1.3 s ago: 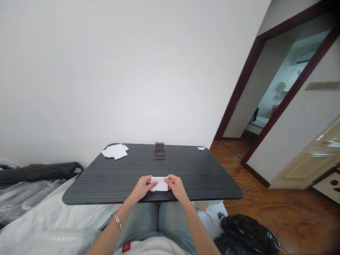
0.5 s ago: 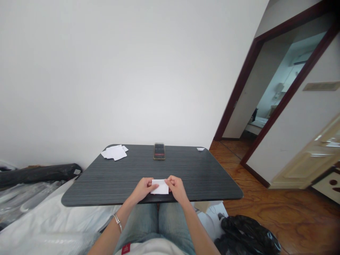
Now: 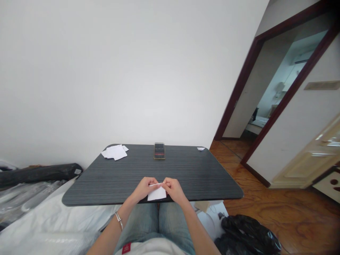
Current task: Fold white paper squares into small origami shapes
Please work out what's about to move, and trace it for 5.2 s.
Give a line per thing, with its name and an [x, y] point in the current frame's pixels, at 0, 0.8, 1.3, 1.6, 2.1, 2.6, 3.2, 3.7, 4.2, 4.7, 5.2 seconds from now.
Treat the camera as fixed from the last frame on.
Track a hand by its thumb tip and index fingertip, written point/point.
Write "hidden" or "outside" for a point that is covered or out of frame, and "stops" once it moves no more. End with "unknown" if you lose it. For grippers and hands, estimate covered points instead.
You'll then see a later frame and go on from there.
folded white paper: [157, 193] [159, 189] [160, 186] [159, 191] [158, 194] [160, 191] [160, 187] [164, 185] stops
left hand: [161, 185]/[159, 189] [159, 182]/[157, 187] [155, 177]/[154, 184] [159, 182]/[159, 187] [160, 186]/[160, 191] [158, 183]/[158, 188] [156, 179]/[154, 185] [162, 184]/[164, 186] [163, 190]/[163, 196] [165, 194]/[164, 200] [159, 193]/[161, 199]
right hand: [161, 184]/[163, 189] [164, 181]/[165, 186] [167, 178]/[167, 184] [164, 181]/[165, 186] [163, 186]/[163, 190] [165, 182]/[166, 187] [168, 181]/[168, 186] [170, 185]/[168, 189] [169, 191]/[168, 197] [166, 194]/[165, 198] [166, 192]/[165, 197]

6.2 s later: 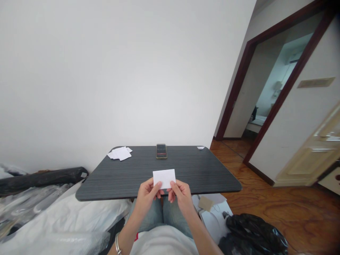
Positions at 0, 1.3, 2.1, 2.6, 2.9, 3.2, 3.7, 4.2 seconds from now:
folded white paper: [164, 178] [165, 195] [167, 192] [168, 195] [167, 192] [165, 191] [165, 189] [162, 194]
left hand: [161, 182]/[163, 187] [166, 185]/[165, 191] [161, 181]/[159, 190] [163, 184]/[161, 192] [160, 181]/[158, 190] [158, 181]/[156, 189] [157, 179]/[156, 187] [164, 184]/[165, 188]
right hand: [172, 181]/[168, 191] [169, 184]/[172, 192] [172, 181]/[175, 190] [169, 183]/[171, 190] [172, 181]/[175, 188] [175, 179]/[177, 187] [173, 180]/[175, 190] [168, 185]/[173, 196]

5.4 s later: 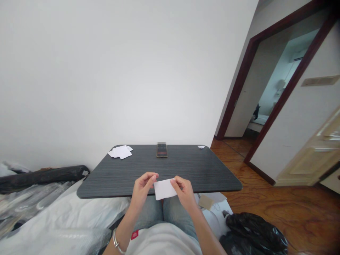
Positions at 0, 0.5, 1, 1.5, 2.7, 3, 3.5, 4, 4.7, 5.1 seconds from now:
folded white paper: [165, 189] [162, 185] [166, 182] [165, 185] [165, 182] stops
left hand: [156, 177]/[159, 177] [160, 180]/[158, 186] [160, 181]/[158, 188] [161, 181]/[158, 189] [157, 181]/[158, 174] [159, 185]/[162, 185] [161, 186]/[159, 190] [161, 184]/[157, 192] [162, 183]/[160, 175] [162, 183]/[160, 178]
right hand: [172, 181]/[177, 190] [166, 186]/[167, 191] [172, 180]/[173, 187] [171, 180]/[174, 188] [173, 184]/[167, 183] [172, 185]/[167, 183] [169, 184]/[168, 189] [170, 181]/[170, 189] [171, 180]/[172, 187] [170, 181]/[175, 180]

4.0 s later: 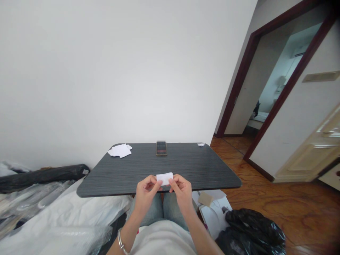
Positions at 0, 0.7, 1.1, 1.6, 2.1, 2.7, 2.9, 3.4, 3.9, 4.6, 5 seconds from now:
left hand: [162, 183]/[158, 190] [163, 181]/[160, 174] [162, 181]/[161, 177] [161, 181]/[157, 174] [162, 180]/[159, 174] [167, 184]/[168, 185] [167, 185]/[168, 186] [164, 182]/[161, 189] [165, 183]/[162, 188] [167, 184]/[166, 189] [167, 184]/[166, 188]
right hand: [170, 180]/[171, 187] [171, 179]/[172, 186] [170, 179]/[175, 178] [169, 179]/[169, 184] [169, 179]/[170, 186] [169, 179]/[170, 187] [169, 179]/[170, 186] [172, 177]/[172, 184] [171, 178]/[172, 184] [166, 183]/[168, 189] [166, 182]/[169, 189]

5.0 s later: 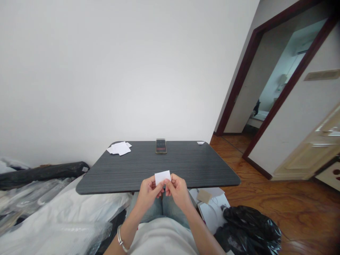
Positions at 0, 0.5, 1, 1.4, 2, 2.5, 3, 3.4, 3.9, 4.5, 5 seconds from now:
left hand: [165, 182]/[165, 186] [166, 183]/[166, 184] [167, 184]/[167, 186] [162, 180]/[161, 182] [165, 183]/[164, 187] [162, 181]/[159, 186] [158, 177]/[159, 181] [163, 180]/[163, 184] [159, 179]/[160, 182] [164, 183]/[164, 184] [161, 180]/[158, 185]
right hand: [165, 180]/[167, 186] [166, 180]/[167, 186] [168, 182]/[169, 187] [175, 176]/[174, 180] [166, 181]/[169, 188] [170, 178]/[172, 185] [171, 176]/[173, 183] [164, 182]/[165, 185] [170, 178]/[173, 183] [164, 181]/[166, 186] [168, 178]/[171, 184]

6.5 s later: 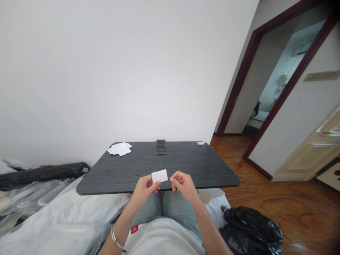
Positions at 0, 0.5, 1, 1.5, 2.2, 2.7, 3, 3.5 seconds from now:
folded white paper: [159, 176] [164, 177] [165, 177] [165, 177] [163, 181] [164, 182] [165, 184] [166, 178]
left hand: [161, 182]/[162, 181] [163, 183]/[159, 188] [161, 182]/[157, 187] [159, 178]/[160, 177] [159, 178]/[156, 184] [161, 181]/[155, 186] [162, 182]/[156, 187] [158, 178]/[158, 182]

